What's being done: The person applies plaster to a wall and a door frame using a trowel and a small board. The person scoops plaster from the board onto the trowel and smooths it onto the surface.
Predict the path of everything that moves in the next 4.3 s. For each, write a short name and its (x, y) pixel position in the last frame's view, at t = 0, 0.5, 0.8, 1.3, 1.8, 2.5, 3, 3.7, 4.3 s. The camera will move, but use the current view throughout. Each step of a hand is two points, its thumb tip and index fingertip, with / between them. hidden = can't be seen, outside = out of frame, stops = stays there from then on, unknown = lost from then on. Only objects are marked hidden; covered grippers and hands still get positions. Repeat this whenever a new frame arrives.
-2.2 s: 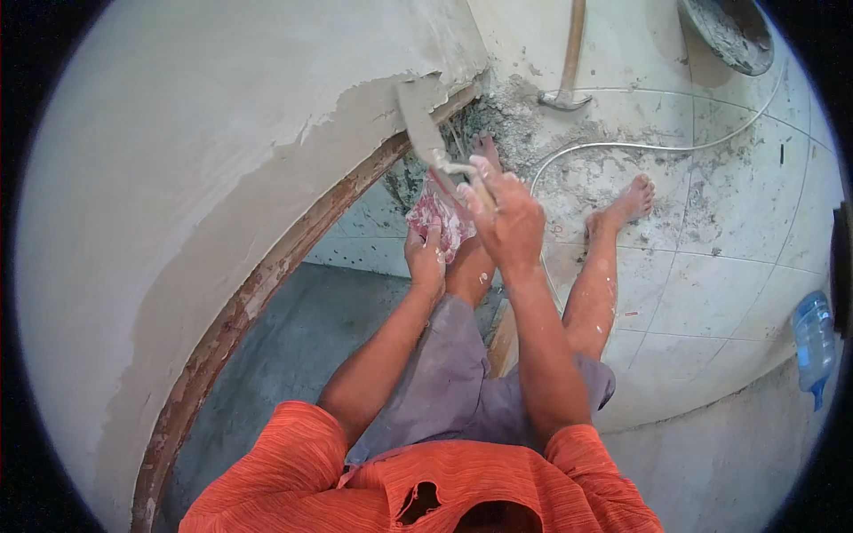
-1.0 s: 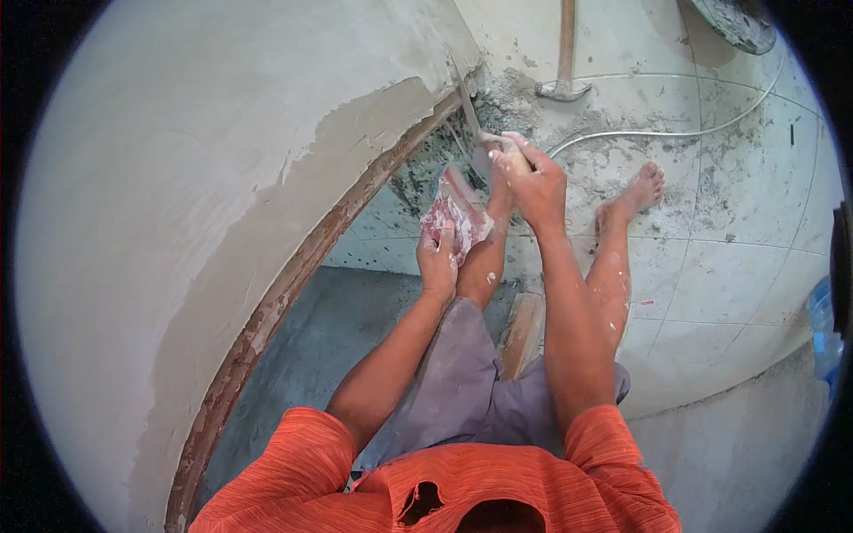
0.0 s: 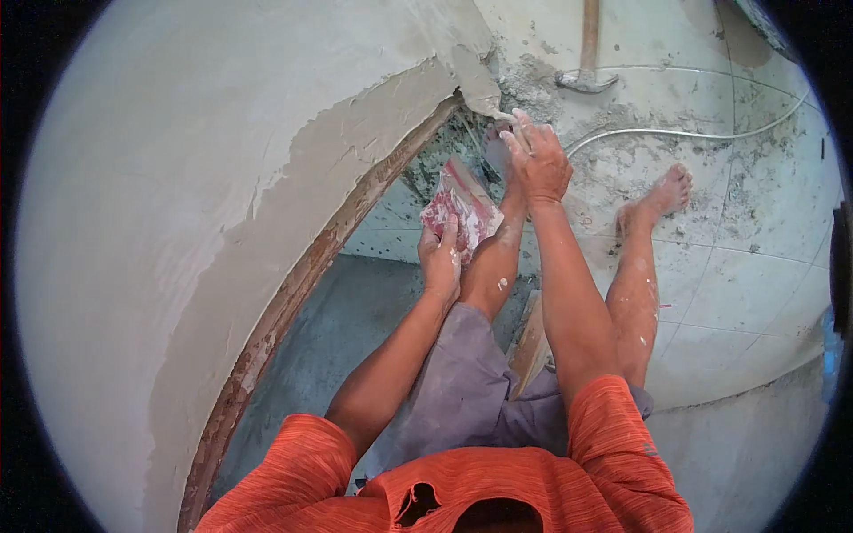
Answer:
metal trowel with wooden handle: (484, 95) (434, 129) (338, 229) (575, 282) (662, 363) (606, 182) (495, 91) (485, 94) (405, 139)
small red plaster-smeared board: (461, 211) (472, 215) (470, 204) (504, 289) (569, 249) (500, 249) (472, 252) (468, 247) (465, 249)
left hand: (451, 214)/(451, 206) (469, 220)/(464, 209) (475, 238)/(471, 223) (485, 269)/(506, 236) (538, 246)/(552, 204) (490, 279)/(488, 248) (460, 280)/(469, 287) (458, 271)/(463, 289) (453, 270)/(458, 291)
right hand: (507, 137)/(517, 112) (478, 180)/(492, 140) (410, 287)/(420, 238) (620, 346)/(640, 315) (668, 378)/(679, 357) (621, 241)/(594, 228) (528, 118)/(530, 112) (515, 128)/(526, 114) (449, 188)/(456, 158)

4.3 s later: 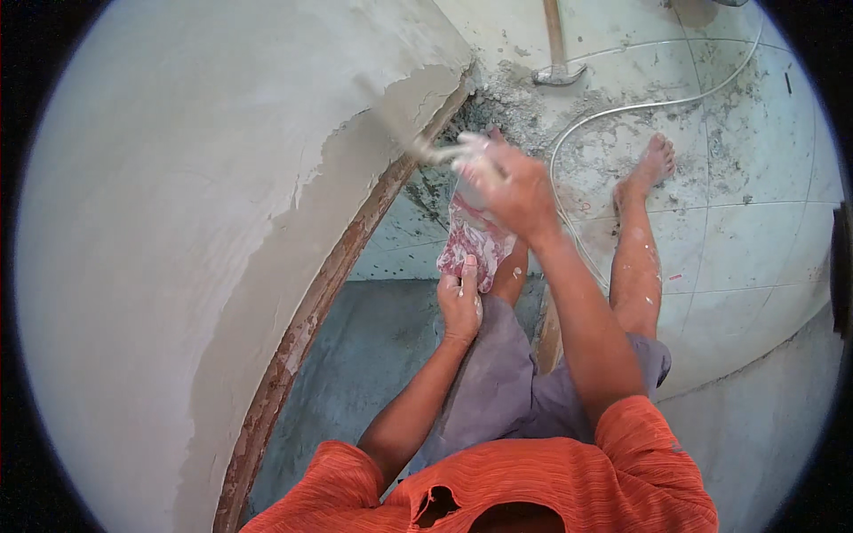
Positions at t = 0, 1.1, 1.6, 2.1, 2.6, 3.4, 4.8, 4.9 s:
metal trowel with wooden handle: (414, 140) (477, 90) (415, 148) (280, 390) (706, 477) hidden hidden hidden
small red plaster-smeared board: (477, 237) (481, 232) (470, 244) (490, 251) (557, 387) outside outside outside
left hand: (469, 257)/(477, 277) (474, 253)/(476, 255) (471, 254)/(476, 259) (485, 291)/(486, 277) (526, 387)/(546, 361) outside outside outside
right hand: (458, 177)/(460, 152) (508, 124)/(514, 113) (462, 185)/(473, 156) (384, 414)/(387, 361) (705, 508)/(719, 477) unknown

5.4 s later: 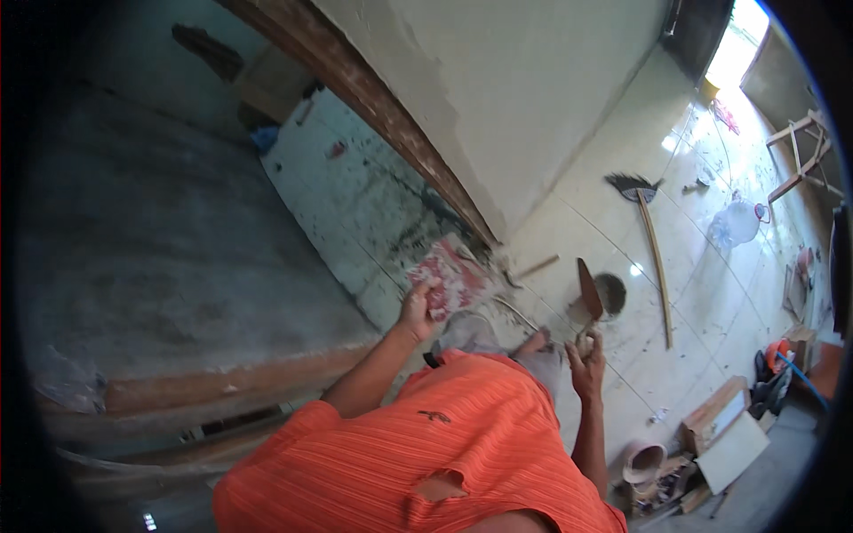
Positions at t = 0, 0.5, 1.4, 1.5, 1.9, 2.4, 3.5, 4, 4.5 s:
metal trowel with wooden handle: (590, 304) (557, 273) (500, 247) (497, 250) (494, 242) (501, 240) (499, 230) (496, 227) (498, 220)
small red plaster-smeared board: (453, 277) (435, 298) (477, 316) stops
left hand: (435, 282)/(440, 283) (422, 305)/(426, 300) (471, 324)/(472, 321) (474, 331)/(476, 328) (469, 325)/(468, 324) (475, 327)/(477, 326) stops
right hand: (570, 346)/(582, 336) (551, 307)/(562, 302) (512, 264)/(518, 256) (504, 261)/(512, 258) (497, 254)/(507, 250) (502, 257)/(510, 252) (502, 250)/(508, 244) (501, 249)/(506, 240) (503, 246)/(507, 235)

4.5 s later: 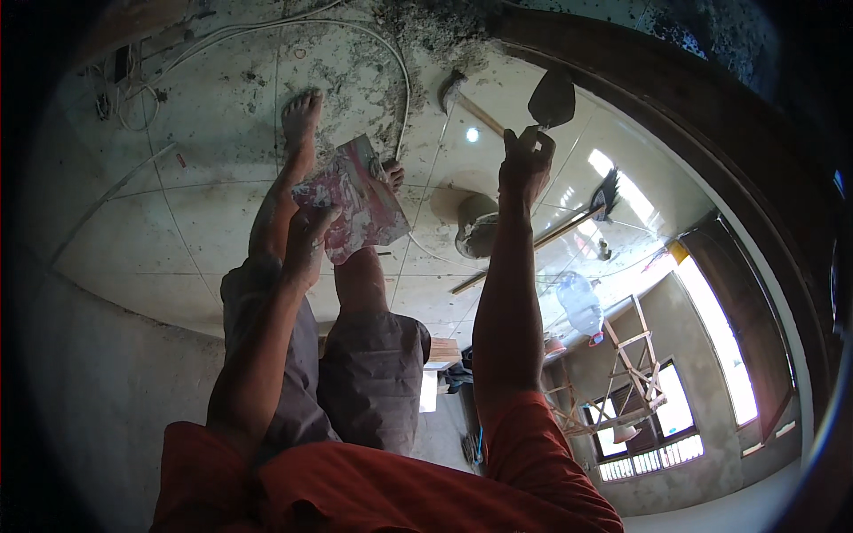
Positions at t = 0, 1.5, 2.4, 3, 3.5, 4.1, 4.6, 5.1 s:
metal trowel with wooden handle: (549, 109) (622, 397) (614, 481) (725, 502) hidden hidden hidden hidden
small red plaster-smeared board: (350, 200) (459, 469) hidden hidden hidden hidden hidden hidden
left hand: (334, 207)/(337, 201) (418, 502)/(442, 467) unknown
right hand: (506, 134)/(526, 131) (549, 439)/(572, 418) (575, 486)/(593, 475) (692, 511)/(700, 492) (709, 523)/(725, 507) (725, 521)/(741, 504) unknown

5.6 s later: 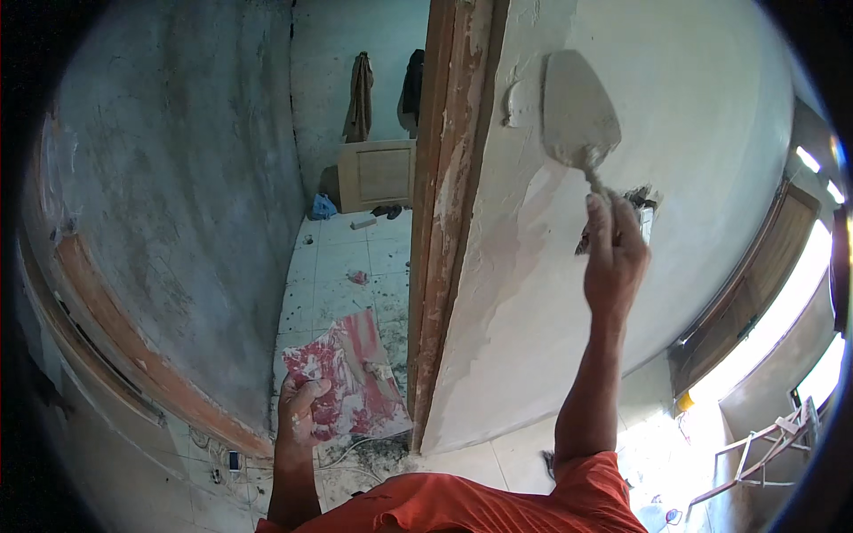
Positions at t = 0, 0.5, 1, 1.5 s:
metal trowel with wooden handle: (585, 133) (518, 183) (545, 164) (486, 336)
right hand: (594, 202)/(599, 197) (562, 243)/(567, 226) (586, 230)/(588, 217) (521, 368)/(525, 349)

